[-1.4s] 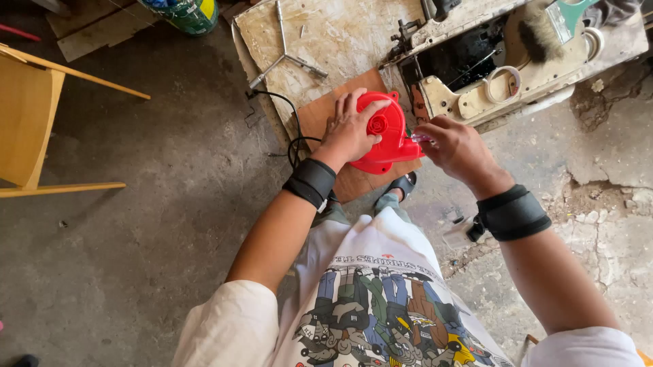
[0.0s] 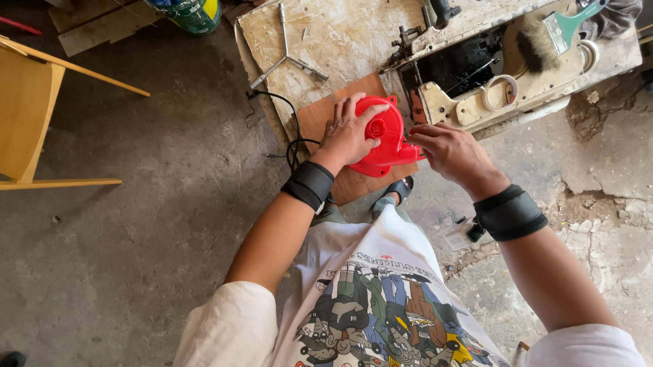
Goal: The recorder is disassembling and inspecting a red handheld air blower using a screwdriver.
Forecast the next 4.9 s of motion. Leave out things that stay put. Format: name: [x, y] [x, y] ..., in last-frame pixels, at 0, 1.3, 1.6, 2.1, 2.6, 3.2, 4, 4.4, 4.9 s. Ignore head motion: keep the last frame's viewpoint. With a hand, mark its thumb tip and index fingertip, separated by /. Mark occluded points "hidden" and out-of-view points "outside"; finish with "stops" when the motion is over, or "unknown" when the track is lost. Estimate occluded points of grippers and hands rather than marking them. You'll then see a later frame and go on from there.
right hand: [426, 147]/[408, 138] [420, 145]/[420, 134] [417, 147]/[418, 135] [415, 138]/[430, 140] [418, 146]/[418, 136] [406, 138]/[423, 136] [422, 144]/[415, 134] [420, 147]/[412, 138] [426, 148]/[410, 137]

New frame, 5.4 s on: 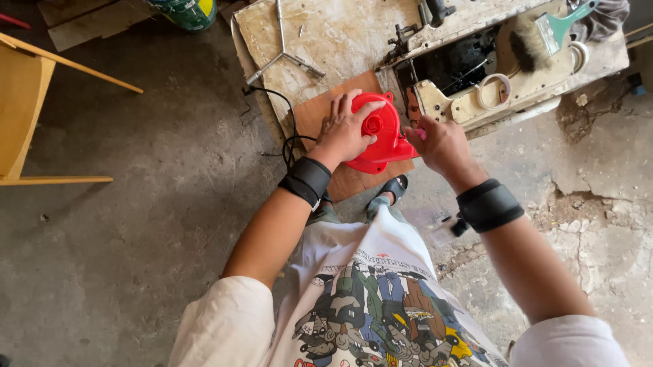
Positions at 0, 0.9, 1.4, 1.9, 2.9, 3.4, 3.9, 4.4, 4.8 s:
right hand: [407, 131]/[423, 135] [417, 146]/[411, 133] [415, 139]/[408, 130] [411, 121]/[421, 132] [406, 127]/[419, 119] [405, 126]/[422, 134] [413, 136]/[412, 123] [406, 133]/[413, 116] [404, 125]/[416, 125]

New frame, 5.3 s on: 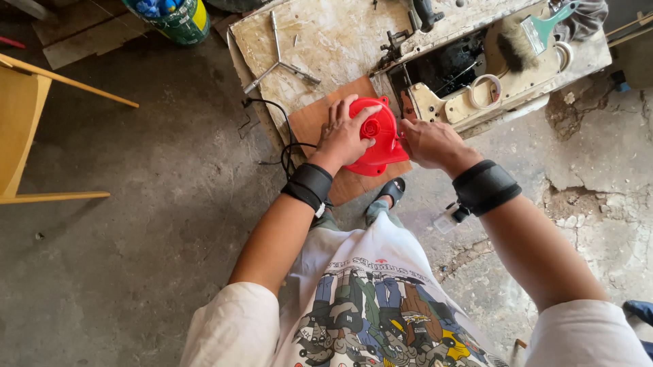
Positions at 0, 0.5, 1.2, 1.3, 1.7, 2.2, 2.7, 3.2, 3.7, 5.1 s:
red air blower: [374, 136] [374, 135] [376, 135] [374, 137] [375, 136] [374, 135] [373, 136] [371, 141] [377, 142] [363, 103]
screwdriver with clear pink handle: [402, 136] [398, 139] [394, 142] [394, 145] [394, 141] hidden hidden hidden hidden [477, 153]
left hand: [371, 145]/[378, 105] [370, 143]/[377, 105] [370, 144]/[376, 108] [370, 144]/[376, 109] [369, 144]/[375, 108] [369, 143]/[376, 106] [370, 145]/[377, 109] [374, 151]/[380, 115] [378, 149]/[386, 112] [309, 76]/[305, 73]
right hand: [399, 141]/[407, 132] [402, 144]/[402, 135] [403, 146]/[399, 137] [397, 146]/[401, 140] [395, 142]/[400, 133] [398, 137]/[405, 131] [400, 136]/[404, 132] [399, 150]/[402, 140] [401, 147]/[405, 137] [463, 146]/[476, 148]

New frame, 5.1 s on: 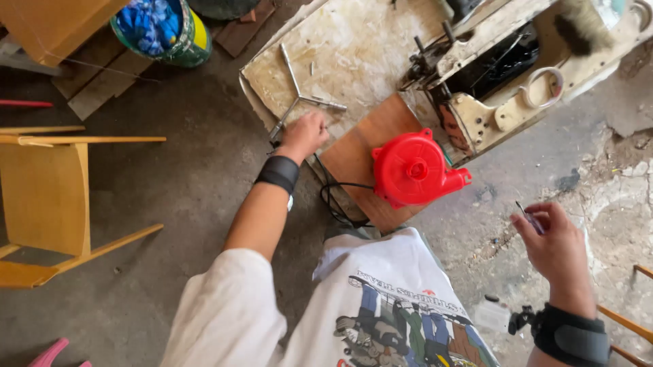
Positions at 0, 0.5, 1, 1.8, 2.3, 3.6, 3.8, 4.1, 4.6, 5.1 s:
red air blower: [414, 170] [414, 170] [414, 170] [414, 170] [414, 170] [393, 175] [391, 174] [389, 176] [384, 197] [384, 197]
screwdriver with clear pink handle: [532, 220] [441, 194] [389, 224] [373, 217] [369, 217] [377, 226] [379, 225] [410, 216] [391, 227] [384, 225]
small screw: hidden [412, 193] [377, 227] hidden hidden hidden hidden [380, 212] [374, 215] [369, 213]
left hand: [324, 128]/[320, 125] [411, 197]/[406, 188] [349, 203]/[342, 195] [371, 201]/[367, 210] [370, 200]/[367, 209] [374, 199]/[374, 205] [376, 199]/[375, 205] [374, 201]/[371, 206] [375, 219]/[370, 213] [373, 215]/[369, 213]
right hand: [515, 213]/[530, 209] [427, 197]/[428, 188] [385, 228]/[385, 222] [379, 217]/[378, 212] [377, 217]/[374, 212] [380, 231]/[383, 229] [385, 231]/[383, 226] [410, 223]/[408, 206] [391, 233]/[389, 222] [389, 233]/[380, 220]

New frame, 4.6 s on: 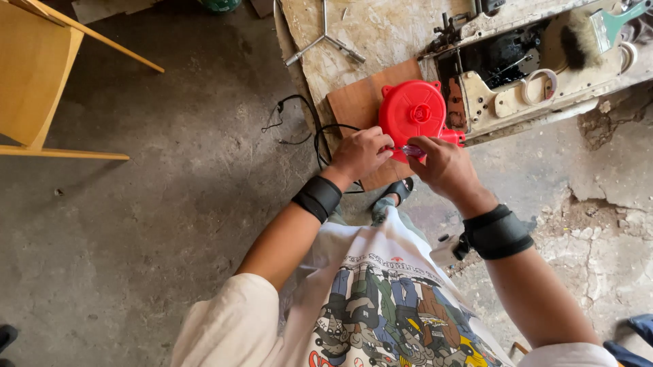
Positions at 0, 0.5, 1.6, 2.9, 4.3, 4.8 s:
screwdriver with clear pink handle: [411, 150] [404, 149] [405, 143] [403, 145] [398, 150] [398, 150]
left hand: [392, 153]/[388, 147] [390, 150]/[387, 146] [391, 151]/[390, 144] [387, 139]/[381, 152] stops
right hand: [410, 156]/[411, 145] [407, 158]/[402, 144] [390, 144]/[412, 139] [397, 150]/[405, 138] [407, 155]/[396, 146] [407, 157]/[396, 147]

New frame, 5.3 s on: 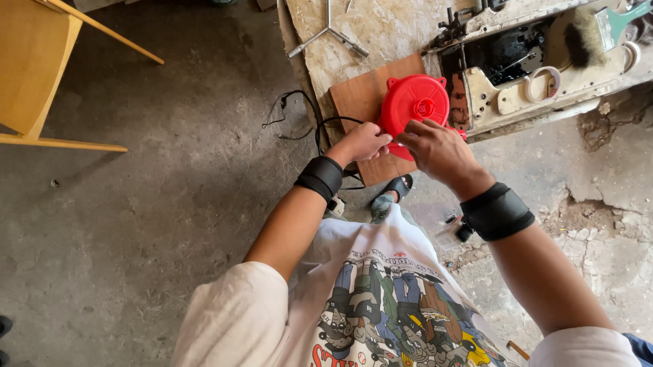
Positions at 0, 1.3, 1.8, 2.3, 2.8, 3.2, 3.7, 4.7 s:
screwdriver with clear pink handle: [398, 143] [412, 139] [404, 145] [413, 136] [407, 141] [403, 141] [401, 142] hidden
right hand: [411, 148]/[397, 140] [410, 143]/[411, 129] [409, 151]/[400, 138] [406, 140]/[418, 133] [409, 148]/[404, 135] [410, 148]/[400, 137] [410, 151]/[399, 136] [408, 154]/[392, 141]

